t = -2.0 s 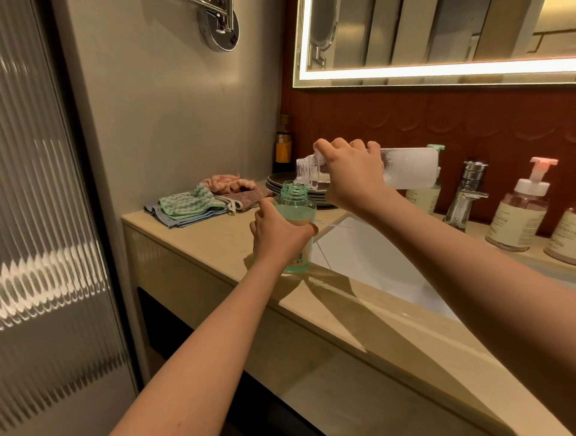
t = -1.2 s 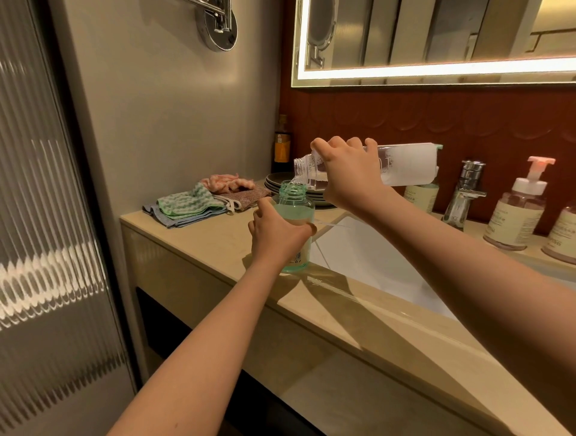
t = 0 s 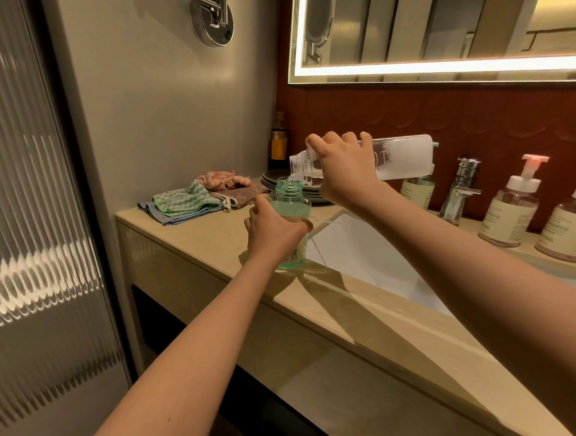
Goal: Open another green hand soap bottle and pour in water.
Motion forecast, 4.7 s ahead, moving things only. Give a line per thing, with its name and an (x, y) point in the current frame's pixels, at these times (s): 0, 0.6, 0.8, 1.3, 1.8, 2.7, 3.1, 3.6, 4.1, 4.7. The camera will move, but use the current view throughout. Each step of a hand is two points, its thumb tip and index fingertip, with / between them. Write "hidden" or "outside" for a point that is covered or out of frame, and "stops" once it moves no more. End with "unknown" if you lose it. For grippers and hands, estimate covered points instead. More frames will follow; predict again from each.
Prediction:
clear square water bottle: (364, 160) (364, 159) (364, 158) (364, 155) (364, 152) (364, 143) (363, 140) (362, 133) (359, 128) (357, 124)
right hand: (324, 176)/(307, 135) (322, 174)/(305, 133) (322, 172)/(305, 132) (320, 171)/(304, 132) (322, 170)/(302, 130) (317, 166)/(299, 130) (314, 167)/(295, 131) (310, 167)/(293, 132) (306, 163)/(290, 134) (304, 161)/(289, 135)

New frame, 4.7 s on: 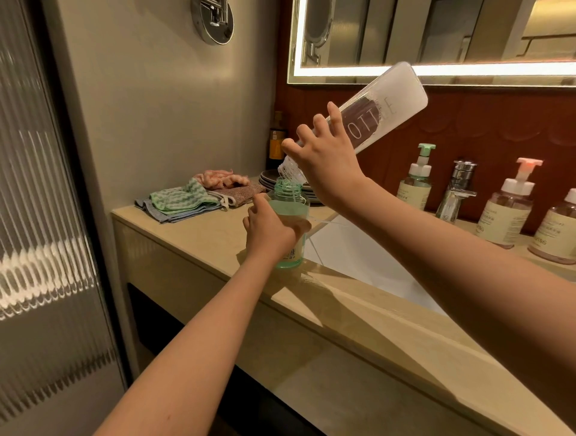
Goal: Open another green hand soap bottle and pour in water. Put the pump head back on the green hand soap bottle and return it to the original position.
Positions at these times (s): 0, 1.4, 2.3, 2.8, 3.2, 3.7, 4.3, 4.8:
green hand soap bottle: (290, 226) (288, 226) (273, 226) (239, 226) (231, 226) (232, 225) (253, 229) (268, 231)
green and white pump head: hidden hidden hidden hidden (270, 204) (270, 204) (295, 204) (302, 175)
clear square water bottle: (356, 125) (365, 142) (310, 195) (263, 190) (235, 177) (234, 177) (243, 183) (243, 183)
left hand: (307, 219)/(269, 198) (305, 219)/(268, 196) (291, 222)/(253, 196) (263, 222)/(221, 195) (252, 221)/(214, 197) (252, 219)/(211, 194) (274, 225)/(233, 196) (288, 226)/(248, 195)
right hand: (303, 160)/(289, 135) (313, 171)/(297, 133) (287, 187)/(306, 158) (254, 177)/(279, 158) (231, 173)/(257, 158) (239, 179)/(260, 177) (291, 207)/(291, 203) (298, 214)/(299, 207)

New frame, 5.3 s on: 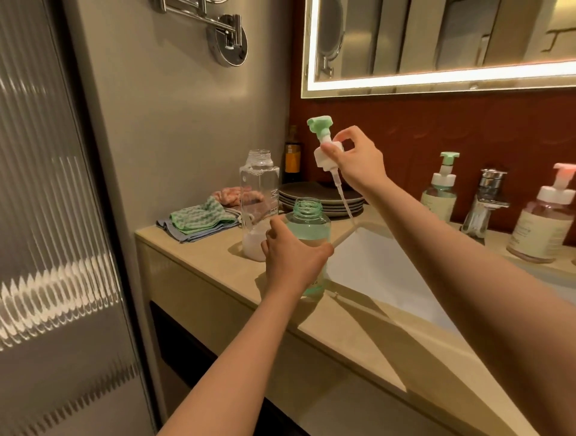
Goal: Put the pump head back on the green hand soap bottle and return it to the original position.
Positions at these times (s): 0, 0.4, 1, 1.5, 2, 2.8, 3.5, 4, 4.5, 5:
green and white pump head: (328, 151) (337, 78) (318, 169) (318, 178) (312, 184) (311, 198) stops
right hand: (323, 137)/(333, 137) (325, 73)/(336, 79) (307, 167)/(317, 163) (309, 176)/(321, 169) (304, 183)/(304, 181) (297, 201)/(299, 188) (301, 193)/(306, 179) (288, 202)/(311, 179) (295, 201)/(305, 186) (291, 196)/(310, 181)

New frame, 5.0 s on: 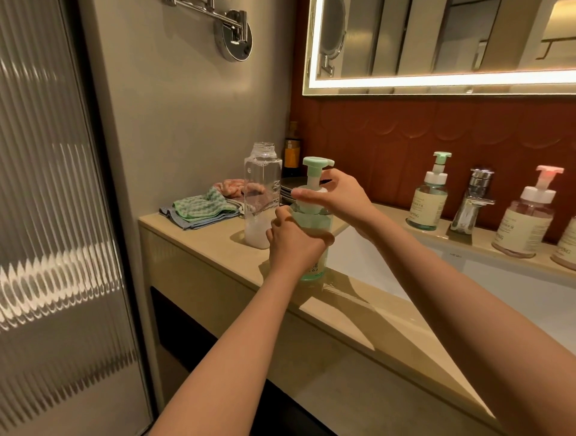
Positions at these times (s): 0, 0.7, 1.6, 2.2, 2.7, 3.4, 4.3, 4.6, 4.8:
green hand soap bottle: (311, 238) (311, 238) (313, 243) (371, 204) (387, 202) stops
green and white pump head: (313, 185) (313, 185) (318, 186) (377, 149) (393, 160) (394, 167) stops
left hand: (328, 232)/(291, 206) (328, 233)/(292, 206) (335, 231)/(296, 209) (398, 190)/(358, 175) (407, 186)/(362, 178) (390, 173)/(386, 187) (383, 168)/(379, 175) (341, 189)/(346, 196) (313, 194)/(323, 204)
right hand: (294, 186)/(311, 173) (289, 192)/(308, 185) (298, 187)/(316, 181) (359, 215)/(380, 186) (375, 202)/(398, 189) (376, 201)/(399, 193) (387, 204)/(386, 199) (341, 225)/(342, 209) (299, 241)/(304, 214)

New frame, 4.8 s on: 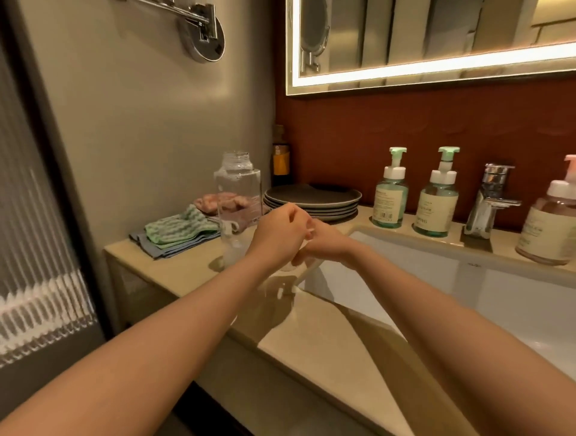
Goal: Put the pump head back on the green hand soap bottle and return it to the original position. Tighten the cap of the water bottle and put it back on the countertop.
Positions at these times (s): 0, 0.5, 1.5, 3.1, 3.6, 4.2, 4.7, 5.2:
clear square water bottle: (239, 211) (239, 211) (254, 216) (267, 223) stops
white square bottle cap: (279, 246) (284, 240) (251, 151) hidden hidden (260, 158) stops
left hand: (299, 209)/(312, 221) (238, 196)/(220, 207) (270, 214)/(246, 189) (274, 217)/(258, 194) unknown
right hand: (288, 265)/(293, 231) (272, 252)/(298, 221) (269, 162)/(229, 134) unknown

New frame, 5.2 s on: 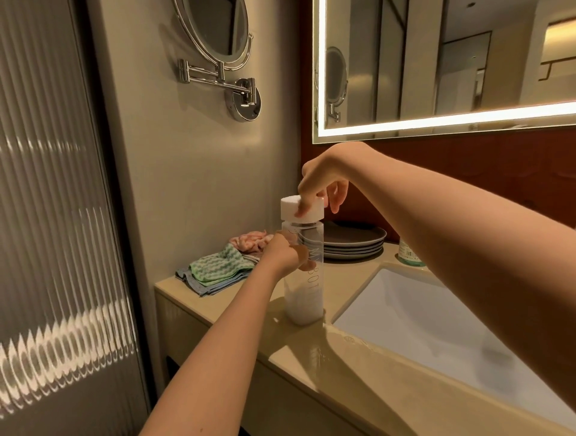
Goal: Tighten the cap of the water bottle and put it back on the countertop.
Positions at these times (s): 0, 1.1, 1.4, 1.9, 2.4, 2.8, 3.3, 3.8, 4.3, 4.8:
clear square water bottle: (303, 268) (303, 268) (303, 270) (303, 270) (303, 270) (302, 261) (304, 243) (305, 236) (298, 235) (298, 235)
left hand: (310, 262)/(299, 246) (310, 262)/(299, 243) (312, 260)/(298, 242) (306, 263)/(296, 249) (311, 262)/(285, 247) (313, 255)/(295, 235) (316, 238)/(293, 221) (315, 237)/(283, 224) (332, 240)/(335, 239) (473, 241)/(478, 239)
right hand: (296, 215)/(308, 202) (294, 200)/(317, 207) (301, 208)/(292, 191) (275, 210)/(307, 207) (270, 199)/(309, 196) (328, 215)/(316, 223) (303, 253)/(311, 245) (306, 248)/(318, 235) (339, 254)/(341, 253) (498, 266)/(494, 266)

